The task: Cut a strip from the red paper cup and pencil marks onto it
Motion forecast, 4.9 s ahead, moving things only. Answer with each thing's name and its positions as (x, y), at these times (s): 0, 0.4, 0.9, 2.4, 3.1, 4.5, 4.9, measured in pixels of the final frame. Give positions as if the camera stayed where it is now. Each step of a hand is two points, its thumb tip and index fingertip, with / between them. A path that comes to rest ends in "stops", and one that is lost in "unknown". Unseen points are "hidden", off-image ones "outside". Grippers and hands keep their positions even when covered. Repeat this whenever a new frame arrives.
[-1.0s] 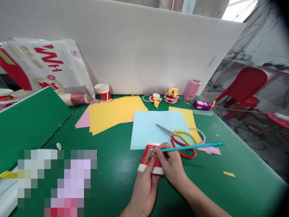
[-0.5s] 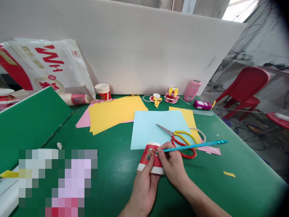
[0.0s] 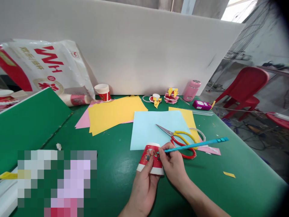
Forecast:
turquoise pencil: (192, 146) (190, 146) (188, 147) (189, 147) (188, 175) (195, 152) (192, 148)
left hand: (154, 156)/(153, 149) (154, 157)/(153, 149) (153, 157)/(153, 150) (153, 156)/(153, 149) (154, 159)/(154, 149) (157, 163)/(154, 154) (153, 159)/(153, 152)
right hand: (160, 149)/(161, 155) (159, 149)/(160, 154) (157, 149)/(158, 154) (159, 149)/(159, 153) (166, 144)/(163, 142) (161, 149)/(161, 153) (160, 151)/(160, 156)

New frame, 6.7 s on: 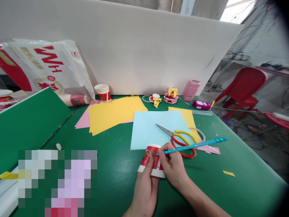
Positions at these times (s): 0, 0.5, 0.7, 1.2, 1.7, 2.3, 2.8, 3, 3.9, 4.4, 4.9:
turquoise pencil: (191, 146) (188, 147) (188, 148) (191, 147) (188, 147) (191, 145) (190, 146) (188, 147) (189, 145) (192, 140) (189, 144)
right hand: (159, 150)/(161, 157) (157, 150)/(158, 155) (157, 150)/(158, 156) (160, 151)/(161, 157) (157, 150)/(158, 156) (159, 151)/(161, 156) (159, 151)/(160, 156) (157, 151)/(158, 156) (160, 150)/(162, 156) (172, 138)/(171, 142) (166, 144)/(163, 149)

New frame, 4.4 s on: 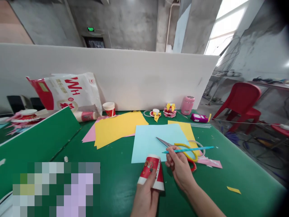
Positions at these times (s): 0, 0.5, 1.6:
turquoise pencil: (188, 150) (185, 153) (189, 157)
right hand: (170, 148)/(170, 153) (164, 154)/(162, 159) (163, 160)/(163, 166)

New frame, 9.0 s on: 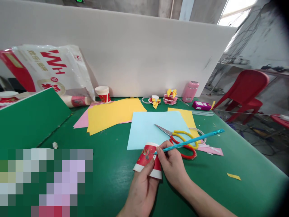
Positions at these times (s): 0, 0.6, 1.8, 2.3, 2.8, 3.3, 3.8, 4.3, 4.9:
red and white paper cup: (149, 160) (149, 161) (153, 160) stops
turquoise pencil: (189, 142) (191, 140) (201, 167) (203, 142) (195, 143) (194, 144) (194, 144) (196, 143) (192, 145)
right hand: (159, 149)/(160, 155) (159, 148)/(162, 155) (173, 135)/(170, 133) (174, 140)/(164, 143) (165, 147)/(166, 153) (162, 149)/(164, 156) (161, 150)/(162, 156) (162, 150)/(165, 157) (161, 150)/(161, 156)

